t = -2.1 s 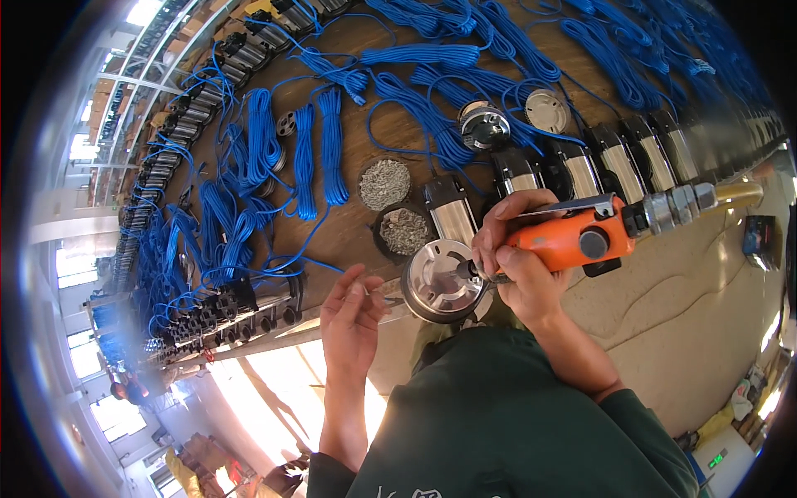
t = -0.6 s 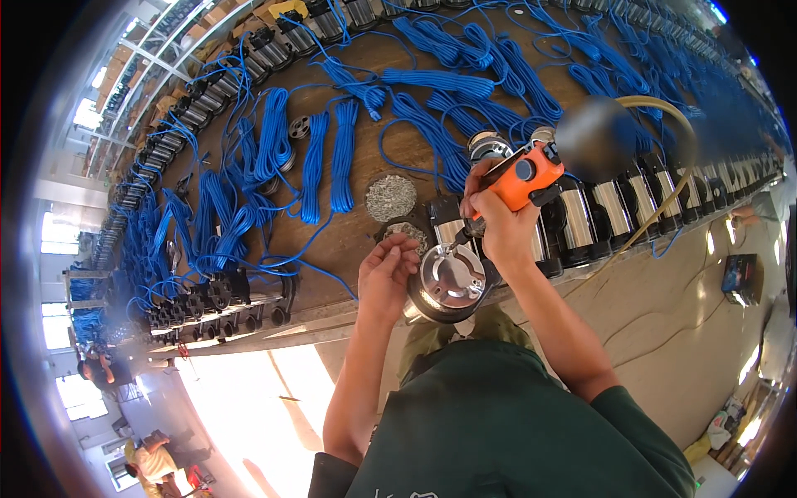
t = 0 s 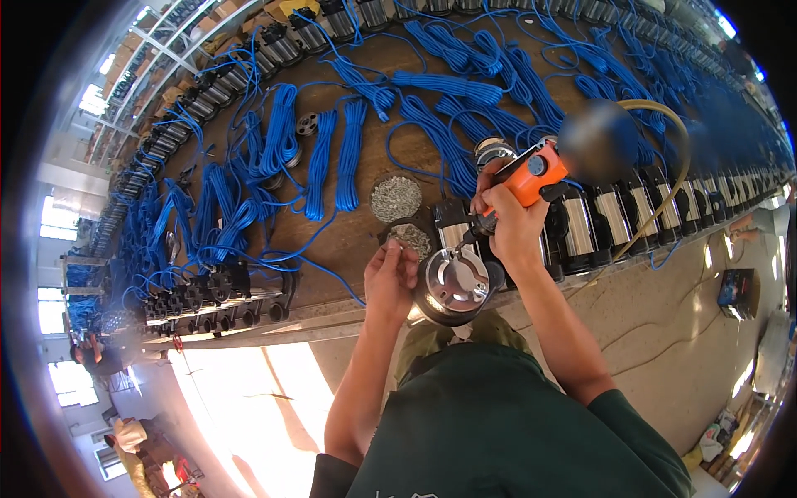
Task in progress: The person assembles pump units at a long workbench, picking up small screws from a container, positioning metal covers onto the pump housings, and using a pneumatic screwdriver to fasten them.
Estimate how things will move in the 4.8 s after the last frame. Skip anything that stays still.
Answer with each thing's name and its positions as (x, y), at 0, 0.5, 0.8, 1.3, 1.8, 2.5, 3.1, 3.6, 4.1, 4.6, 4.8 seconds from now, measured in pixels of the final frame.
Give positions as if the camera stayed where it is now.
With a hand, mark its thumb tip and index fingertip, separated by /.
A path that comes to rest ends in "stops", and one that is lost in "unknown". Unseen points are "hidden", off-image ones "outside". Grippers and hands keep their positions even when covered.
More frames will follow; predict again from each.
orange pneumatic screwdriver: (528, 177) (518, 193) (554, 214) (570, 234) (534, 221) (529, 235) (574, 222) stops
steel pump with shiny metal base cover: (453, 286) (453, 286) (453, 286) (453, 286) (456, 280) (451, 279) (459, 288) (293, 308) (303, 275) (296, 267) (296, 267)
left hand: (394, 241)/(402, 245) (401, 244)/(406, 243) (410, 252)/(419, 247) (427, 263)/(435, 271) (454, 303)/(444, 276) (469, 307)/(430, 254) (463, 310)/(462, 262) (348, 364)/(263, 337) (343, 287)/(348, 295) (407, 270)/(396, 266) (391, 271)/(385, 260)
right hand: (490, 189)/(493, 170) (475, 207)/(476, 186) (498, 221)/(500, 183) (519, 239)/(519, 200) (486, 243)/(481, 210) (484, 251)/(482, 213) (564, 212)/(563, 216) (340, 239)/(330, 248) (357, 269)/(353, 234) (427, 197)/(432, 195) (419, 186)/(422, 187)

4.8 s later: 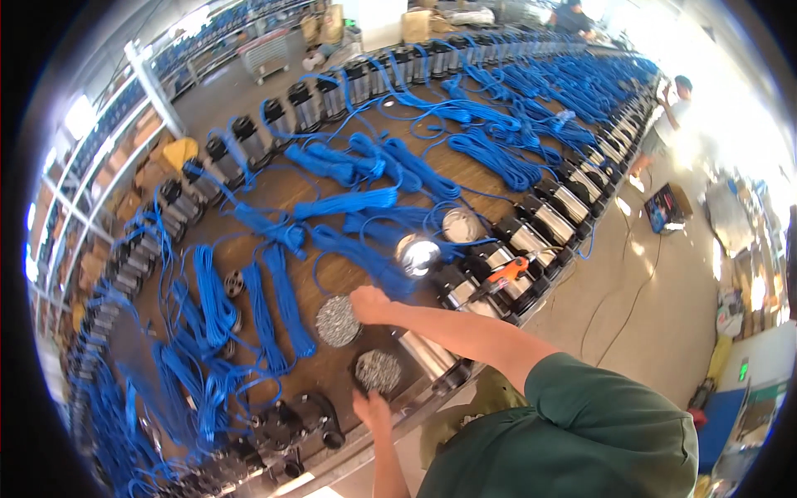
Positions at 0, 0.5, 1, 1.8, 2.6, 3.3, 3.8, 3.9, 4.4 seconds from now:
steel pump with black housing: (430, 355) (430, 355) (430, 355) (419, 346) (490, 371) (487, 368) (492, 370) stops
black round pump cover: hidden hidden hidden (450, 328) (450, 328) (444, 318) (491, 366) stops
black bowl of screws: (377, 371) (452, 218) (482, 182) (490, 176) stops
round metal dish of silver screws: (339, 320) (479, 175) (512, 173) (521, 163) stops
left hand: (373, 390)/(362, 383) (436, 249)/(425, 238) (477, 196)/(459, 193) (390, 431)/(394, 428) (418, 382)/(430, 382) (437, 327)/(429, 311) (479, 374)/(459, 374) (478, 373)/(448, 371) (509, 380)/(463, 354)
right hand: (361, 308)/(363, 307) (505, 168)/(507, 171) (531, 170)/(533, 175) (451, 397)/(435, 383) (513, 335)/(511, 331) (510, 345)/(506, 326) stops

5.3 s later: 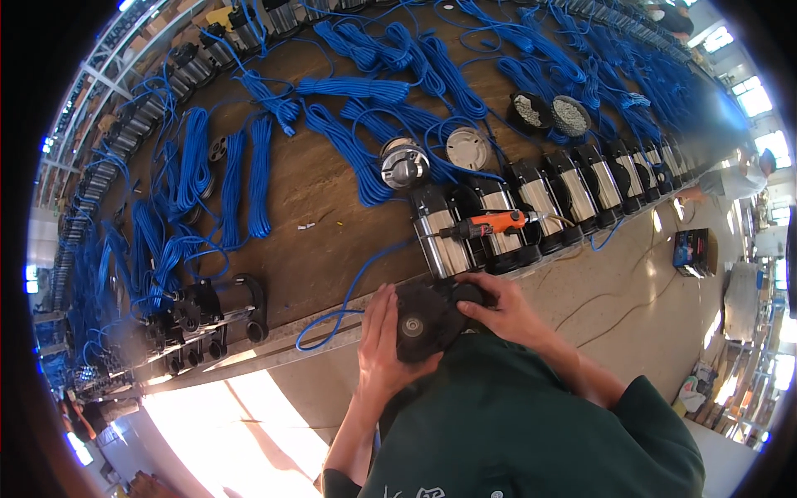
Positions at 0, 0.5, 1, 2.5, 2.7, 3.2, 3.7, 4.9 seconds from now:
orange pneumatic screwdriver: (494, 223) (494, 223) (494, 223) (535, 222) (579, 240) (597, 351) (589, 342) (468, 281)
handful of small screws: hidden hidden hidden (404, 344) (398, 354) (422, 360) (408, 348) hidden
left hand: (435, 346)/(397, 294) (416, 354)/(349, 329) (546, 273)/(540, 269) (381, 322)/(402, 311) (389, 323)/(404, 326) (410, 351)/(424, 348) (389, 343)/(404, 344) (435, 354)/(378, 308)
right hand: (464, 308)/(461, 282) (542, 128)/(540, 125) (563, 123)/(562, 118) (546, 201)/(528, 196) (573, 224)/(556, 203) (561, 351)/(575, 290) (576, 345)/(556, 270) (408, 296)/(404, 271)

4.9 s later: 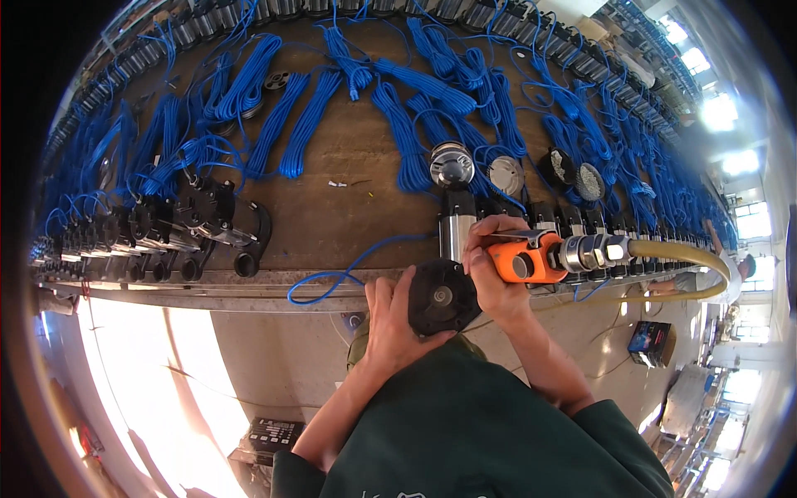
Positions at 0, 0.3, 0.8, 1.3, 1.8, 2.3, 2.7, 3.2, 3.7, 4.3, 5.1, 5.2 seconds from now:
orange pneumatic screwdriver: (521, 259) (525, 247) (545, 268) (563, 333) (542, 330) (511, 350) (548, 354) (586, 300) (513, 249) (538, 279) (606, 315) (608, 314)
handful of small screws: hidden hidden (372, 332) (424, 342) (405, 336) (389, 331) (415, 329) (439, 313) hidden hidden (431, 320) (434, 320)
left hand: (445, 333)/(413, 269) (442, 331)/(414, 266) (361, 318)/(368, 308) (410, 338)/(419, 339) (428, 332)/(436, 318) (377, 314)/(386, 306) (405, 322)/(413, 328) (427, 302)/(433, 311) (426, 258)/(427, 261) (363, 283)/(365, 269) (413, 308)/(431, 308) (416, 308)/(434, 308)
right hand: (471, 254)/(481, 229) (475, 245)/(482, 217) (492, 257)/(501, 225) (514, 330)/(525, 294) (497, 325)/(508, 298) (459, 337)/(462, 328) (494, 344)/(502, 305) (545, 298)/(546, 248) (466, 248)/(466, 219) (487, 271)/(489, 226) (554, 317)/(561, 270) (557, 316)/(563, 270)

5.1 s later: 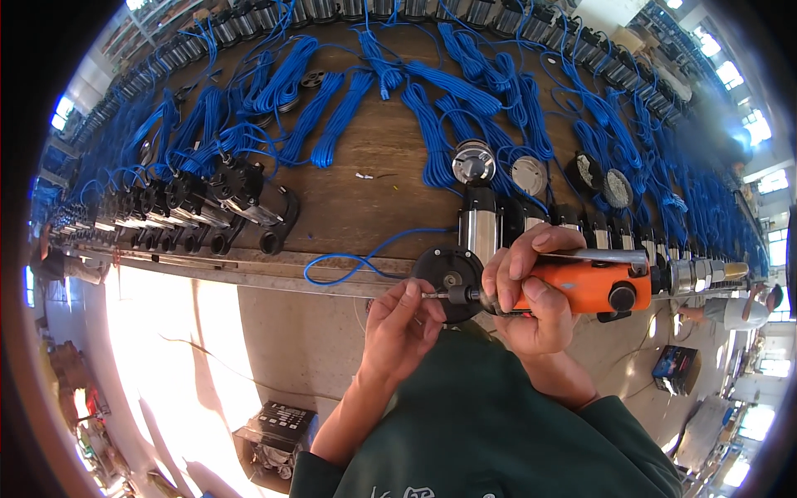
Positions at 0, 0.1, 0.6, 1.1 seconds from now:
orange pneumatic screwdriver: (588, 285) (591, 286) (598, 304) (571, 317)
handful of small screws: (427, 298) (429, 298) (457, 315) hidden
left hand: (409, 283)/(428, 286) (413, 284)/(431, 286) (448, 300)/(456, 308) (462, 316)/(469, 309)
right hand: (535, 288)/(540, 237) (538, 288)/(544, 238) (547, 304)/(565, 269) (525, 310)/(533, 287)

